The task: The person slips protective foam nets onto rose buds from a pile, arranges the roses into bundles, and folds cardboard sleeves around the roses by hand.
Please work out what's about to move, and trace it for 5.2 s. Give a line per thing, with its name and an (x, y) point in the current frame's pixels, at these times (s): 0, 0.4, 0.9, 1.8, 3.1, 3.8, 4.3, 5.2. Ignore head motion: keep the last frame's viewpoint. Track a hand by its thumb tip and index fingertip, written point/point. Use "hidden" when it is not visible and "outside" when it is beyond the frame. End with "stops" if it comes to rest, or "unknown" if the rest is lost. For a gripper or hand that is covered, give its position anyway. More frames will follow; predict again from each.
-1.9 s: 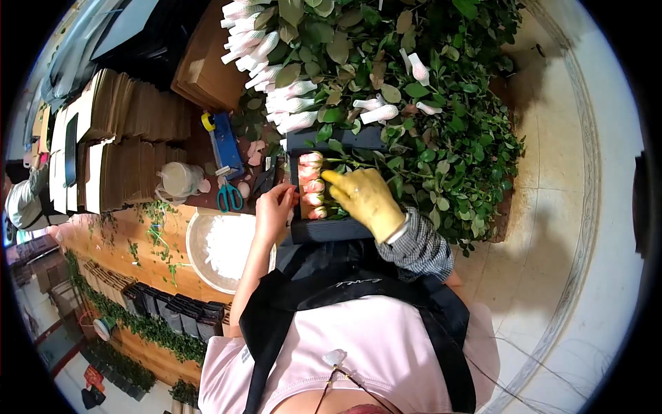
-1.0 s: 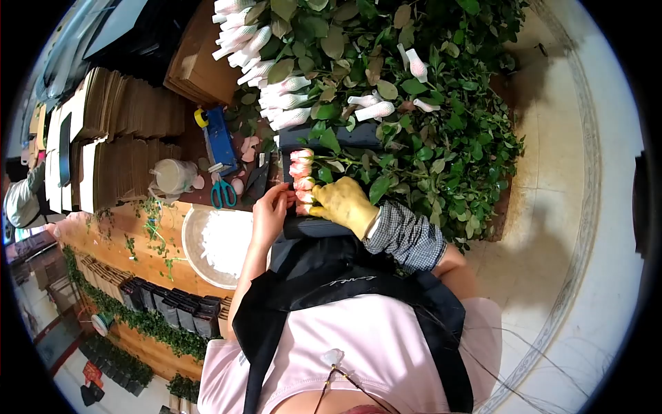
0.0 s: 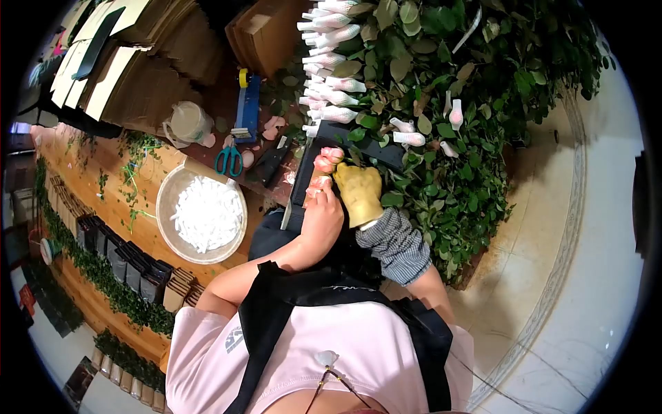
bundle of pink roses in black sleeve: (343, 186) (343, 188) (343, 189) (345, 184) (356, 189) (361, 193) (357, 200) (362, 195)
small cardboard divider: hidden hidden hidden hidden (326, 186) (335, 182) (334, 177) (339, 164)
left hand: (331, 210)/(325, 195) (328, 210)/(326, 196) (332, 200)/(328, 193) (224, 169)/(222, 156) (315, 178)/(309, 179) (328, 200)/(347, 169) (324, 187)/(341, 168) (325, 203)/(340, 173)
right hand: (336, 175)/(343, 178) (334, 186)/(343, 175) (351, 177)/(351, 163) (347, 181)/(349, 158) (351, 192)/(350, 182) (343, 223)/(346, 198) (361, 213)/(377, 177) (363, 152)/(360, 138)

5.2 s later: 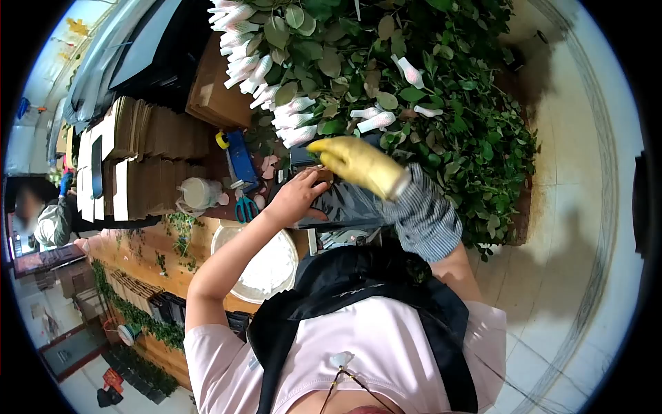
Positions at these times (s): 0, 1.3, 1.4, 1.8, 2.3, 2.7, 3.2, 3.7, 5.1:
bundle of pink roses in black sleeve: (343, 199) (339, 198) (336, 195) (331, 193) (334, 189) (334, 193) (332, 196) (330, 195) (337, 194)
black stapler: (276, 186) (276, 186) (276, 186) (278, 196) (278, 196) (300, 217) (299, 221) (308, 233) (294, 192)
left hand: (324, 216)/(326, 185) (322, 211)/(310, 197) (320, 211)/(310, 198) (272, 207)/(254, 194) (278, 209)/(271, 197) (284, 236)/(282, 205) (292, 239)/(286, 224) (270, 241)/(275, 222) (282, 180)/(287, 191)
right hand: (324, 160)/(320, 148) (373, 186)/(363, 165) (340, 183)/(327, 160) (334, 206)/(328, 197) (331, 206)/(329, 200) (332, 207)/(326, 198) (332, 207)/(323, 195) (333, 204)/(322, 192) (337, 200)/(329, 191)

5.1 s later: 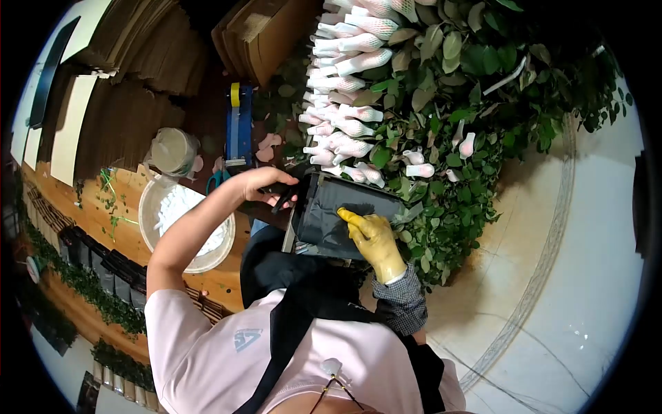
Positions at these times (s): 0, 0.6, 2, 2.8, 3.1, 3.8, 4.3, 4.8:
bundle of pink roses in black sleeve: (346, 215) (362, 214) (362, 214) (362, 214) (362, 214) (343, 215) (353, 216) (353, 216)
black stapler: (289, 187) (351, 247) (375, 246) (250, 202) stops
strip of clear tape: hidden hidden hidden hidden (228, 165) (346, 240) hidden hidden
left hand: (297, 180)/(297, 194) (350, 277)/(354, 233) (375, 219)/(375, 194) (265, 206)/(249, 181) (239, 210)/(227, 192) (220, 216)/(220, 203) (210, 209)/(207, 195) (235, 172)/(242, 178)
right hand: (351, 227)/(346, 214) (351, 297)/(348, 259) (381, 271)/(374, 262) (243, 157)/(250, 133) (235, 146)/(233, 156) (344, 237)/(358, 257) (237, 137)/(250, 132) (231, 239)/(232, 242)

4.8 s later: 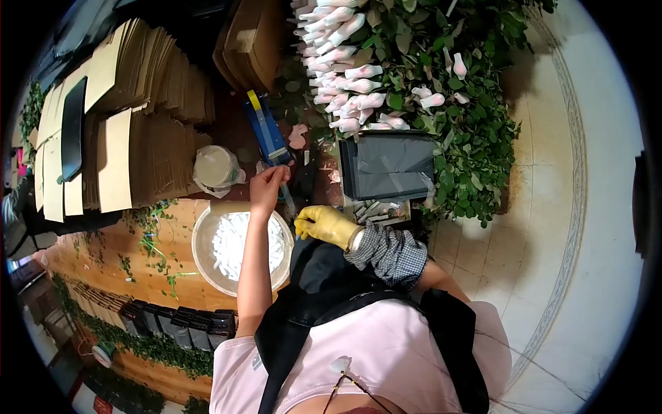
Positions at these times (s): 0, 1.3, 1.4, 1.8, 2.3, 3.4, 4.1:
bundle of pink roses in black sleeve: (391, 166) (391, 166) (391, 166) (391, 166) (379, 157) (462, 187) (514, 240)
long strip of clear tape: (289, 200) (464, 179) (458, 185) (449, 197) (417, 171) hidden hidden
left hand: (279, 164)/(286, 168) (453, 143)/(458, 132) (445, 148)/(456, 124) (436, 192)/(438, 188) (430, 158)/(443, 142) (477, 221)/(488, 197) (494, 244)/(515, 190)
right hand: (296, 223)/(298, 226) (468, 186)/(460, 191) (465, 186)/(458, 191) (467, 191)/(458, 195) (404, 193)/(405, 196) (462, 202)/(459, 198) (498, 209)/(498, 204)

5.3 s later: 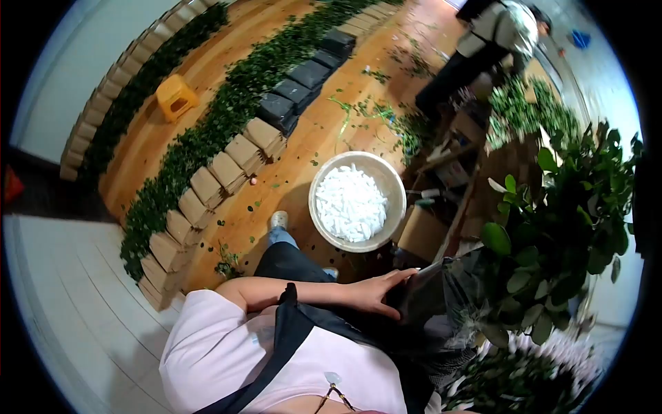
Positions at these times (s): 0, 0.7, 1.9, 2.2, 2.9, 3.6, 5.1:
bundle of pink roses in black sleeve: (455, 295) (368, 140) (319, 76) (310, 78) (310, 78) (310, 78) hidden
black round stool with backrest: outside outside outside outside (308, 398) (285, 348) hidden
left hand: (395, 316)/(415, 266) (213, 44)/(201, 40) (303, 57)/(302, 57) (297, 32)/(298, 31) outside (346, 383)/(346, 391) (400, 236)/(396, 235)
right hand: (427, 302)/(432, 294) (361, 120)/(365, 115) (319, 62)/(321, 64) (339, 67)/(340, 69) (335, 208)/(333, 212) (277, 311)/(280, 312) (442, 363)/(442, 365)

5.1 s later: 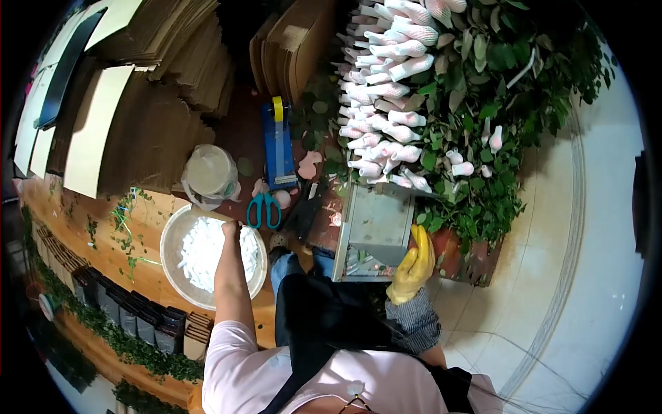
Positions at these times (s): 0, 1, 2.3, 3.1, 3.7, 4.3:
brown cardboard sleeve: hidden (222, 364) (499, 252) (393, 232) (399, 221) (382, 229)
left hand: (234, 210)/(235, 212) (258, 394)/(256, 394) (380, 340)/(364, 316) (383, 241)/(388, 206) (378, 241)/(390, 205) (374, 249)/(387, 216)
right hand: (416, 245)/(422, 228) (356, 337)/(326, 304) (536, 246)/(539, 232) (434, 219)/(433, 207) (410, 276)/(403, 257) (482, 218)/(482, 205)

